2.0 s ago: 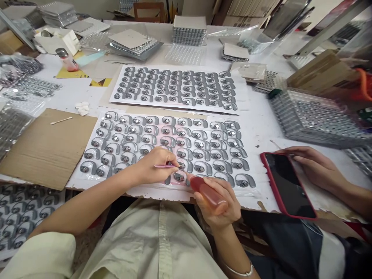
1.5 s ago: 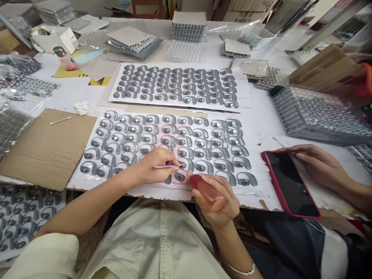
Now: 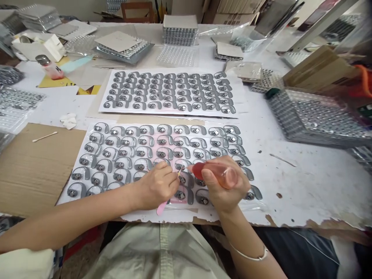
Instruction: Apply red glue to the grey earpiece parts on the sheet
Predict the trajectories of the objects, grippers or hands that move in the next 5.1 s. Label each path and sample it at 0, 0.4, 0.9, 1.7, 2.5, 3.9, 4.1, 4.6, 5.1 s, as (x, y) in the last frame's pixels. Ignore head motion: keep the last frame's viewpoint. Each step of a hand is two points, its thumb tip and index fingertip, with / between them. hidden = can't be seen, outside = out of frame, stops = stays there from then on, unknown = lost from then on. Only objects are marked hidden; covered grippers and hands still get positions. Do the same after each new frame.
red glue squeeze bottle: (214, 174) (206, 172) (207, 173) (210, 172) (225, 183) (210, 189) stops
pink applicator stick: (167, 198) (168, 200) (167, 200) (167, 199) (166, 194) (166, 193) (166, 193) (165, 189) (163, 174)
left hand: (179, 181)/(172, 187) (178, 181)/(171, 189) (179, 181)/(171, 189) (180, 181)/(171, 188) (175, 179)/(171, 187) (173, 181)/(171, 186) (173, 180)/(170, 185) (173, 180)/(171, 184) (173, 173)/(174, 178)
right hand: (201, 167)/(209, 165) (193, 167)/(203, 165) (194, 167)/(203, 165) (198, 165)/(206, 165) (207, 174)/(218, 170) (195, 183)/(207, 175) stops

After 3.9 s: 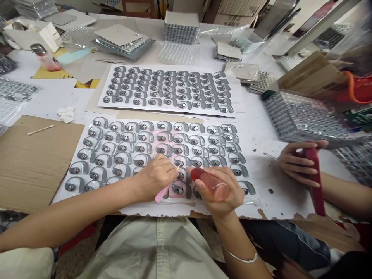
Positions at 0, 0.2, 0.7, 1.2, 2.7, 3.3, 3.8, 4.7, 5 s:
red glue squeeze bottle: (209, 183) (211, 185) (210, 184) (208, 183) (204, 184) (233, 180) (250, 192) (212, 203) (208, 203)
pink applicator stick: (166, 188) (165, 187) (165, 184) (163, 169) (163, 162) (142, 169) (139, 225) (164, 235) (164, 234)
left hand: (173, 176)/(171, 181) (173, 175)/(170, 180) (172, 175)/(171, 179) (173, 168)/(174, 173) (171, 166)/(174, 169) (156, 166)/(158, 167) (155, 206)/(158, 208) (173, 211)/(177, 218) (172, 211)/(175, 217)
right hand: (195, 177)/(207, 170) (196, 179)/(208, 172) (196, 177)/(208, 170) (196, 178)/(206, 172) (190, 179)/(200, 171) (245, 175)/(232, 172) (274, 194)/(246, 188) (202, 201)/(205, 191) (198, 199)/(203, 191)

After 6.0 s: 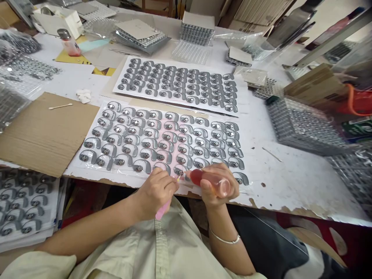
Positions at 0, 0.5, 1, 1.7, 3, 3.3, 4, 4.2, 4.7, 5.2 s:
red glue squeeze bottle: (210, 182) (208, 185) (210, 188) (212, 192) (205, 198) (209, 202) (208, 201) (209, 201) (207, 199) (204, 199)
pink applicator stick: (166, 204) (166, 204) (165, 203) (164, 200) (164, 196) (163, 186) (161, 182) (161, 180) (160, 179) (161, 176)
left hand: (170, 187)/(174, 192) (173, 185)/(174, 193) (171, 185)/(175, 192) (173, 185)/(177, 189) (171, 183)/(176, 188) (172, 180)/(175, 185) (174, 179)/(176, 181) stops
right hand: (199, 178)/(206, 173) (198, 183)/(206, 175) (201, 185)/(207, 177) (228, 208)/(226, 204) (193, 197)/(204, 187) (201, 202)/(210, 190) (198, 200)/(207, 188) (198, 200)/(207, 187) (196, 200)/(205, 186) (194, 201)/(204, 186)

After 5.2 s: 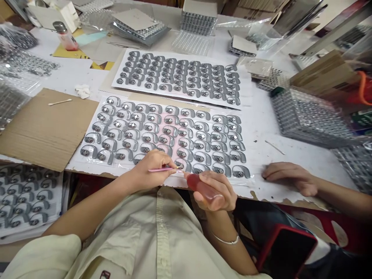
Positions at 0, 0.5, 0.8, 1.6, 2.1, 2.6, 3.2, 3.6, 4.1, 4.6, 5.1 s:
red glue squeeze bottle: (205, 191) (200, 193) (199, 194) (265, 171) (240, 176) (232, 175) (234, 176) (235, 176) (237, 180) (242, 185) (237, 185)
pink applicator stick: (162, 170) (162, 163) (162, 163) (187, 199) (187, 205) (186, 206) (186, 206) stops
left hand: (176, 170)/(178, 173) (176, 168)/(177, 169) (177, 168)/(178, 169) (195, 186)/(204, 188) (195, 188)/(198, 189) (195, 189)/(193, 192) (198, 190)/(193, 192) (199, 191)/(195, 191) (196, 189)/(192, 193) stops
right hand: (194, 193)/(205, 178) (190, 196)/(198, 181) (188, 197)/(195, 182) (263, 169)/(257, 158) (228, 174)/(226, 166) (219, 170)/(221, 167) (222, 172)/(222, 167) (222, 170)/(225, 166) (222, 175)/(226, 169) (231, 182)/(232, 173) (224, 181)/(228, 172)

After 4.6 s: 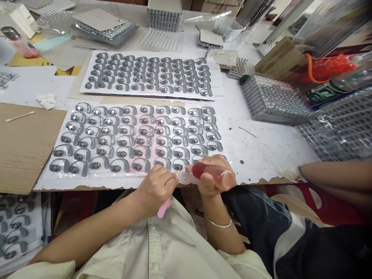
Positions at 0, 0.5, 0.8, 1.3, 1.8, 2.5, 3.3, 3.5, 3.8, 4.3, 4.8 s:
red glue squeeze bottle: (212, 174) (207, 175) (207, 178) (209, 180) (216, 188) (211, 184) (209, 185) (208, 185) (206, 186) stops
pink applicator stick: (166, 202) (166, 202) (166, 199) (166, 200) (164, 190) (163, 188) (161, 176) (160, 178) (145, 177) (159, 180) (160, 173)
left hand: (171, 183)/(173, 190) (173, 184)/(172, 190) (171, 182)/(172, 190) (172, 183)/(174, 188) (171, 178)/(176, 183) (170, 178)/(175, 183) (173, 174)/(175, 179) (174, 173)/(175, 178) (163, 169)/(163, 171) (171, 175)/(172, 178) (173, 172)/(172, 175)
right hand: (201, 173)/(203, 164) (195, 174)/(199, 164) (196, 176)/(200, 166) (197, 177)/(200, 168) (205, 186)/(207, 173) (200, 183)/(205, 171) (201, 186)/(202, 172) (198, 182)/(199, 169) (196, 181)/(198, 172) (191, 185)/(196, 174) (195, 189)/(198, 174)

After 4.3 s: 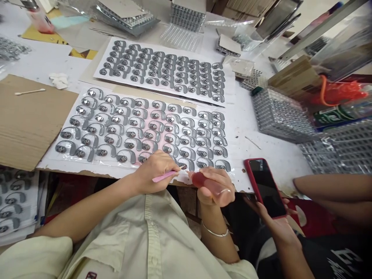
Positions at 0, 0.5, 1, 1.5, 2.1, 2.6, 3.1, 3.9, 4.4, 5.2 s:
red glue squeeze bottle: (212, 188) (212, 187) (211, 186) (231, 158) (212, 152) (212, 153) (213, 153) (216, 153) (225, 158) (219, 161)
pink applicator stick: (166, 175) (167, 169) (166, 169) (173, 174) (173, 180) (173, 180) (173, 179) (173, 179) (173, 176) (172, 175)
left hand: (178, 172)/(179, 176) (180, 169)/(179, 173) (180, 169)/(178, 173) (180, 164)/(185, 166) (182, 165)/(179, 169) (180, 164)/(177, 170) (178, 164)/(179, 169) (180, 163)/(180, 168) (178, 163)/(183, 167) (178, 163)/(183, 166)
right hand: (198, 185)/(203, 175) (202, 189)/(206, 174) (199, 188)/(203, 173) (231, 154)/(225, 147) (202, 149)/(203, 148) (203, 149)/(204, 145) (204, 148)/(207, 145) (205, 147)/(208, 147) (217, 155)/(218, 149) (210, 155)/(213, 151)

